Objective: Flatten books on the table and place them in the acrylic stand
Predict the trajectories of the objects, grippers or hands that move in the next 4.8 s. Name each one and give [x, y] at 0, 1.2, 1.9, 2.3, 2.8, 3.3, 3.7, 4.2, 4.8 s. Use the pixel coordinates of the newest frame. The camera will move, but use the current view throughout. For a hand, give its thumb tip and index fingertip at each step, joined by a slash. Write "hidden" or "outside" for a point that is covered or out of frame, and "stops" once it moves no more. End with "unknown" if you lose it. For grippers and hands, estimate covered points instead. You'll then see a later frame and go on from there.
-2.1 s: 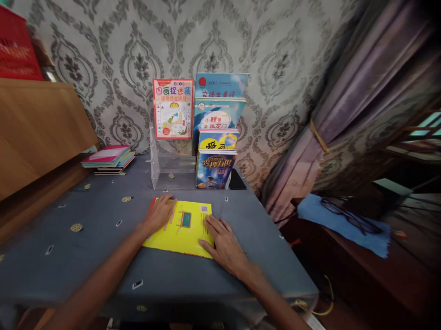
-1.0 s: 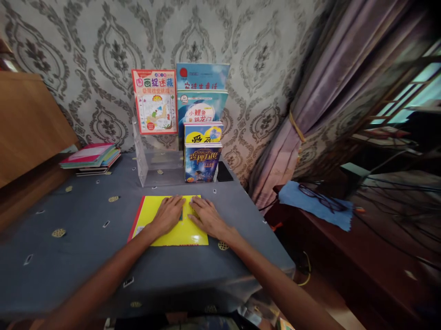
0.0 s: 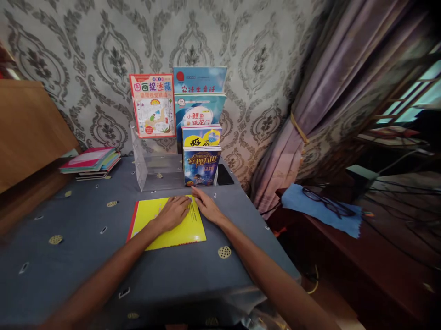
left hand: [189, 208]/[192, 202] [194, 218]/[203, 218] [196, 232]/[203, 228] [185, 210]/[188, 202] [151, 209]/[155, 202] [131, 208]/[142, 203] [132, 207]/[143, 201] [134, 202]/[141, 198] [132, 201]/[139, 198]
right hand: [195, 199]/[190, 186] [192, 198]/[187, 192] [192, 201]/[186, 194] [194, 203]/[187, 195] [193, 204]/[187, 196] [183, 213]/[176, 210] [131, 268]/[121, 262] [131, 246]/[123, 242] [138, 210]/[136, 207]

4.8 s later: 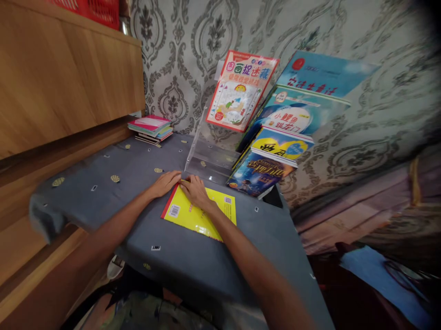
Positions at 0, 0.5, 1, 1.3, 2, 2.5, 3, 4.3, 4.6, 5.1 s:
yellow math workbook: [201, 209] [200, 208] [200, 209] [199, 208] [199, 213] [213, 212] [199, 208] [196, 212] stops
left hand: [179, 176]/[183, 175] [179, 177]/[181, 176] [179, 180]/[181, 178] [180, 185]/[184, 180] [201, 241]/[206, 228] [208, 194]/[198, 206] [187, 188]/[185, 185] [190, 184]/[194, 182] stops
right hand: [180, 186]/[177, 182] [188, 186]/[184, 182] [224, 202]/[219, 196] [225, 204]/[220, 197] [222, 216]/[224, 205] [274, 222]/[251, 217] [221, 200]/[221, 200] [193, 193]/[191, 180] [201, 195]/[204, 184] [225, 195]/[221, 186]

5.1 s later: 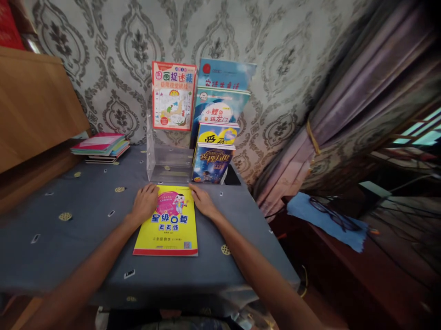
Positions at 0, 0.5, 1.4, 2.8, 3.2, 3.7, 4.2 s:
left hand: [155, 194]/[160, 191] [182, 194]/[188, 189] [190, 221]/[197, 216] [191, 243]/[196, 224] [185, 243]/[197, 241] [181, 249]/[196, 241] [146, 257]/[158, 243]
right hand: [191, 192]/[186, 185] [194, 186]/[191, 178] [192, 191]/[186, 184] [190, 195]/[183, 189] [189, 196]/[183, 189] [187, 199]/[182, 191] [187, 200]/[182, 192]

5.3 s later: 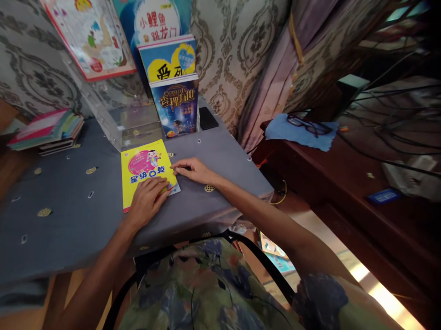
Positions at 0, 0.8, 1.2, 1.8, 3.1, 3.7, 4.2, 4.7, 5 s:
yellow math workbook: [148, 173] [149, 174] [149, 175] [148, 175] [148, 175] [129, 183] [130, 183] [127, 183] [127, 186]
left hand: [169, 191]/[171, 185] [167, 189]/[171, 187] [167, 190]/[171, 190] [173, 194]/[173, 185] [176, 195]/[181, 183] [133, 207]/[124, 221] [165, 174]/[159, 174] [159, 170]/[159, 175] [158, 169]/[159, 176]
right hand: [175, 170]/[168, 170] [176, 181]/[172, 179] [176, 183]/[172, 181] [176, 183]/[172, 183] [176, 173]/[178, 180] [169, 170]/[167, 174] [170, 154]/[168, 159] stops

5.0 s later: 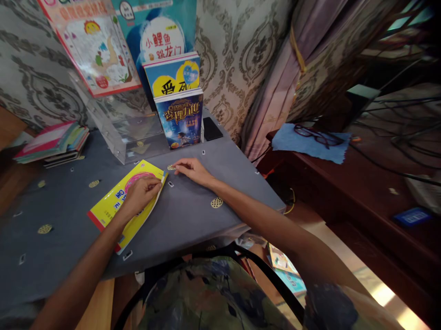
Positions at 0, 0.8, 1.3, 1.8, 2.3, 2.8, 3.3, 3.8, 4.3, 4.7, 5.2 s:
yellow math workbook: [129, 202] [130, 201] [132, 203] [134, 201] [134, 193] [130, 193] [129, 193] [129, 193] [128, 194] [128, 195] [132, 195]
left hand: [161, 183]/[163, 190] [162, 186]/[166, 187] [142, 190]/[139, 179] [122, 196]/[118, 191] [122, 190]/[118, 188] [146, 219]/[148, 205] [148, 220]/[153, 211] [145, 219]/[153, 211] [148, 221]/[154, 211] [144, 213]/[150, 201] [131, 182]/[127, 171]
right hand: [175, 167]/[170, 169] [174, 173]/[165, 173] [174, 188]/[175, 186] [152, 175]/[156, 169] [150, 166]/[151, 160] [150, 166]/[152, 160] [148, 169]/[152, 162] [152, 191]/[150, 177] [153, 215]/[149, 185] [154, 223]/[150, 185] [154, 224]/[150, 185]

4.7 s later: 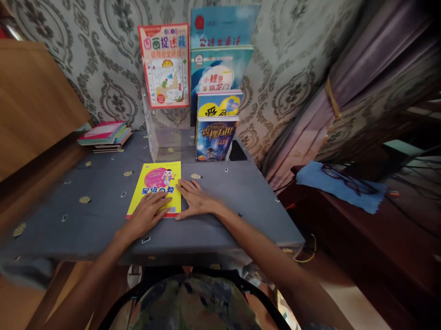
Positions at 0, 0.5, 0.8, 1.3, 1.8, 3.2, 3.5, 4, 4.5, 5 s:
yellow math workbook: [156, 189] [158, 190] [158, 190] [161, 190] [164, 192] [158, 192] [156, 192] [151, 195] [154, 187] [175, 211]
left hand: [167, 208]/[173, 199] [159, 179]/[157, 169] [160, 174]/[158, 168] [161, 171]/[159, 168] [160, 171]/[159, 166] [151, 171]/[150, 166] [145, 176]/[144, 175] [133, 177]/[135, 180] [125, 163]/[130, 174] [135, 183]/[148, 184]
right hand: [174, 219]/[174, 186] [174, 220]/[175, 185] [174, 220]/[175, 185] [173, 208]/[174, 184] [165, 175]/[169, 166] [164, 218]/[168, 192] [166, 220]/[169, 192] [168, 218]/[166, 191] [171, 190]/[173, 188] [179, 207]/[178, 201]

